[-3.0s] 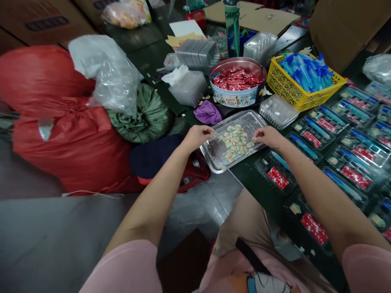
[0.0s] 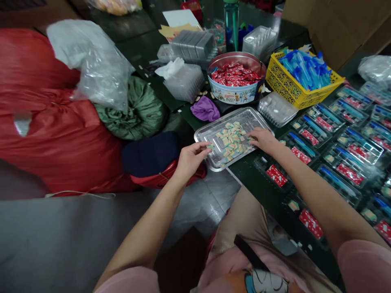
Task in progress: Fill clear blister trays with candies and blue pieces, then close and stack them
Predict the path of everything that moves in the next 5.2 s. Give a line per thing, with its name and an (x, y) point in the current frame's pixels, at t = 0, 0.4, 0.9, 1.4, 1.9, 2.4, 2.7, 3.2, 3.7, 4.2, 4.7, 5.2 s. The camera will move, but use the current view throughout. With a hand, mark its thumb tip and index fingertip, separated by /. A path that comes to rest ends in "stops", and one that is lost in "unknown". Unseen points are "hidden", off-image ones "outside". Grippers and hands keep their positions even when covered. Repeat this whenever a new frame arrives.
small beige and green eraser: hidden hidden (260, 125) outside outside outside outside outside outside stops
small beige and green eraser: (210, 146) (209, 149) (255, 158) (306, 169) (343, 179) (352, 181) (350, 180) (369, 195) outside outside outside outside
right hand: (250, 143)/(247, 139) (252, 142)/(247, 139) (258, 126)/(254, 125) outside outside outside outside outside outside outside outside outside

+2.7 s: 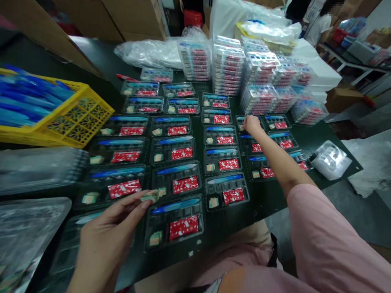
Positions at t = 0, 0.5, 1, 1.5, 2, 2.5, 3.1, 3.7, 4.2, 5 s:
small beige and green eraser: (150, 196) (176, 186) (225, 184) (254, 200) (248, 145) (244, 146) (246, 148) hidden hidden hidden
left hand: (150, 200)/(146, 191) (177, 190)/(174, 181) (227, 188)/(226, 181) (249, 206)/(248, 191) (235, 216)/(238, 209) (228, 216)/(231, 209) (226, 216)/(230, 208) (134, 248)/(144, 233) outside outside
right hand: (244, 127)/(243, 124) (239, 129)/(236, 128) (228, 189)/(226, 186) (257, 202)/(258, 202) (249, 146)/(247, 145) (246, 146)/(245, 145) (249, 147)/(246, 146) (251, 150)/(249, 151) unknown

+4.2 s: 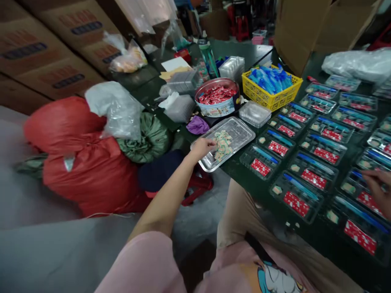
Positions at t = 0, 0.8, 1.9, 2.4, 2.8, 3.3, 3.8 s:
small beige and green eraser: hidden hidden hidden hidden hidden (227, 135) (214, 147)
left hand: (214, 148)/(216, 147) (215, 158)/(212, 159) (219, 151)/(218, 148) (220, 151)/(217, 150) (218, 151)/(216, 150) (210, 157)/(210, 154) (213, 152)/(213, 148)

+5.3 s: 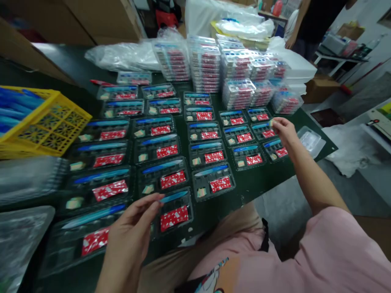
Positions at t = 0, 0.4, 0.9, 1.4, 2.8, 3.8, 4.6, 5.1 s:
small beige and green eraser: (272, 124) (275, 130) (259, 133) (260, 136) hidden hidden hidden hidden
left hand: (160, 203)/(156, 196) (161, 202)/(155, 196) (161, 208)/(153, 200) (160, 207)/(153, 201) outside unknown
right hand: (272, 124)/(272, 122) (274, 131)/(274, 128) (262, 135)/(258, 136) (260, 135)/(258, 136) (40, 273)/(58, 267) unknown

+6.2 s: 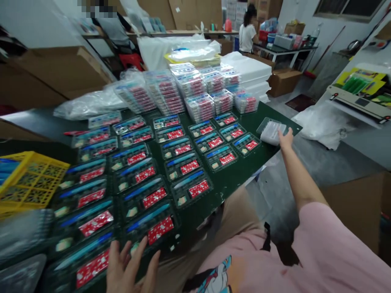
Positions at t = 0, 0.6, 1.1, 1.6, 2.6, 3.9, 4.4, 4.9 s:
stack of clear plastic lids: (272, 133) (272, 133) (276, 134) (202, 194) outside outside outside outside
single clear plastic lid: hidden hidden hidden hidden hidden hidden outside (65, 137)
right hand: (278, 131)/(288, 128) (275, 131)/(281, 129) (282, 135)/(283, 134) (220, 189)/(220, 175) outside (163, 291)/(143, 253) outside (75, 156)/(65, 135)

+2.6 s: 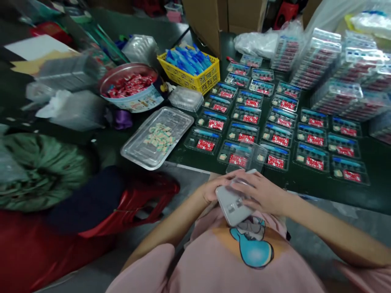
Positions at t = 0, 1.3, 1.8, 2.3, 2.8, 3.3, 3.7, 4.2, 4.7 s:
stack of clear plastic lids: (238, 199) (222, 179) (181, 91) (184, 69) (199, 67) (205, 60) (212, 59) (221, 64) (223, 62)
single clear plastic lid: hidden hidden (210, 100) (236, 54) (233, 67) (234, 69) (233, 64) stops
left hand: (231, 183)/(243, 172) (222, 201)/(228, 165) (200, 131)/(206, 119) (175, 99)/(186, 96) (182, 93)/(193, 90) (187, 74)/(199, 74) (202, 60)/(211, 67) (225, 66)/(224, 68) (226, 66)/(226, 68)
right hand: (243, 204)/(231, 188) (236, 189)/(237, 160) (195, 108)/(202, 77) (232, 70)/(237, 52) (230, 75)/(231, 62) (232, 71)/(232, 67) (229, 58)/(231, 51) (226, 74)/(223, 71) (230, 69)/(225, 68)

